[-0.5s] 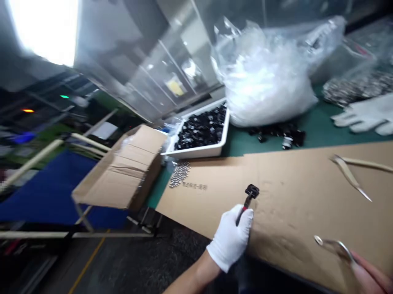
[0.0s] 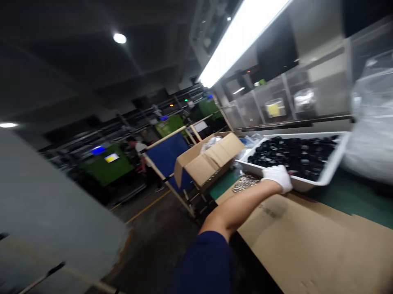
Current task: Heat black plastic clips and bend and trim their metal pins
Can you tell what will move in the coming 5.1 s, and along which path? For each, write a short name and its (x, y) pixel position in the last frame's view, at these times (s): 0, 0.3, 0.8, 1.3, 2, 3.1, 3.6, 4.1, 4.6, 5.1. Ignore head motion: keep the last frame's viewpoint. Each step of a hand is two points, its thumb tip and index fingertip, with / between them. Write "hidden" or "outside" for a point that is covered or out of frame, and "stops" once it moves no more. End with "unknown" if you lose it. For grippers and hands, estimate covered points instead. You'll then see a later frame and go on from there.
red and black pliers: (331, 228) (321, 206) outside outside outside outside outside outside outside outside
left hand: (292, 183)/(284, 173) (314, 218)/(309, 205) outside outside outside outside outside outside outside outside

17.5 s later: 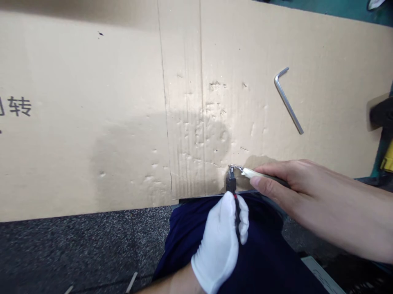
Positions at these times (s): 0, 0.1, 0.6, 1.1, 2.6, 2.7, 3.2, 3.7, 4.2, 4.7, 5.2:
left hand: (236, 192)/(248, 216) (234, 191)/(248, 216) (233, 190)/(247, 214) (234, 192)/(246, 217) (228, 190)/(248, 218) (228, 189)/(247, 217) (230, 189)/(247, 222) (229, 186)/(248, 219) (235, 189)/(247, 216) (224, 186)/(248, 215) (220, 187)/(248, 216)
right hand: (249, 183)/(257, 200) (249, 182)/(257, 200) (249, 182)/(255, 197) (249, 182)/(256, 197) (250, 179)/(254, 201) (253, 183)/(256, 204) (247, 177)/(255, 198) (243, 173)/(255, 196) (245, 175)/(260, 193) (245, 169)/(259, 191) (247, 170)/(258, 194)

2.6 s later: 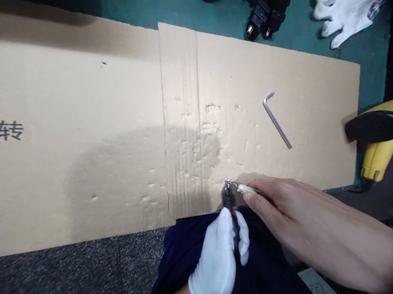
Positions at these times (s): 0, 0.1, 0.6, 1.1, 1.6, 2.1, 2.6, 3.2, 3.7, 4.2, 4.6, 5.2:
red and black pliers: (231, 208) (231, 209) (232, 208) (232, 209) (232, 209) (231, 209) (230, 210) (225, 212) (224, 212) (224, 213) (225, 214) (229, 213)
cream-handled cutters: (247, 189) (247, 190) (243, 188) (243, 187) (245, 187) (244, 184) (245, 188) (247, 186) (244, 184) (243, 184) (243, 186) (254, 185)
left hand: (227, 206)/(248, 235) (226, 205)/(247, 234) (229, 205)/(247, 240) (227, 203)/(248, 237) (234, 206)/(247, 234) (223, 203)/(247, 232) (219, 204)/(248, 233) (219, 212)/(229, 247) (218, 212)/(224, 255) (219, 212)/(226, 249) (220, 211)/(234, 241) (221, 210)/(247, 244)
right hand: (248, 196)/(253, 217) (251, 199)/(255, 220) (244, 193)/(254, 215) (241, 189)/(254, 211) (243, 191)/(258, 208) (242, 185)/(257, 206) (244, 186)/(257, 209) (246, 195)/(255, 196) (245, 196)/(255, 193) (244, 195)/(257, 194) (243, 196)/(256, 197) (249, 192)/(251, 187)

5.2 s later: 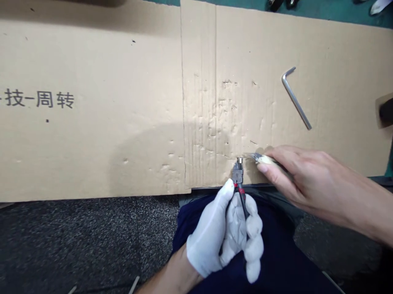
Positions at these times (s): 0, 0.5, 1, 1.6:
cream-handled cutters: (265, 161) (255, 161) stops
right hand: (260, 165)/(262, 165) (258, 170)/(263, 167) (258, 171)/(269, 172) (254, 170)/(264, 173)

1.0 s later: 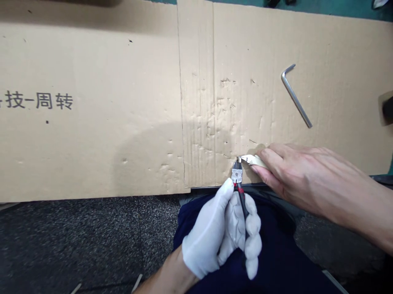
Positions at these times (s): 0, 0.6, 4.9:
red and black pliers: (238, 186) (239, 185) outside
left hand: (230, 183)/(255, 214) (234, 178)/(254, 205) outside

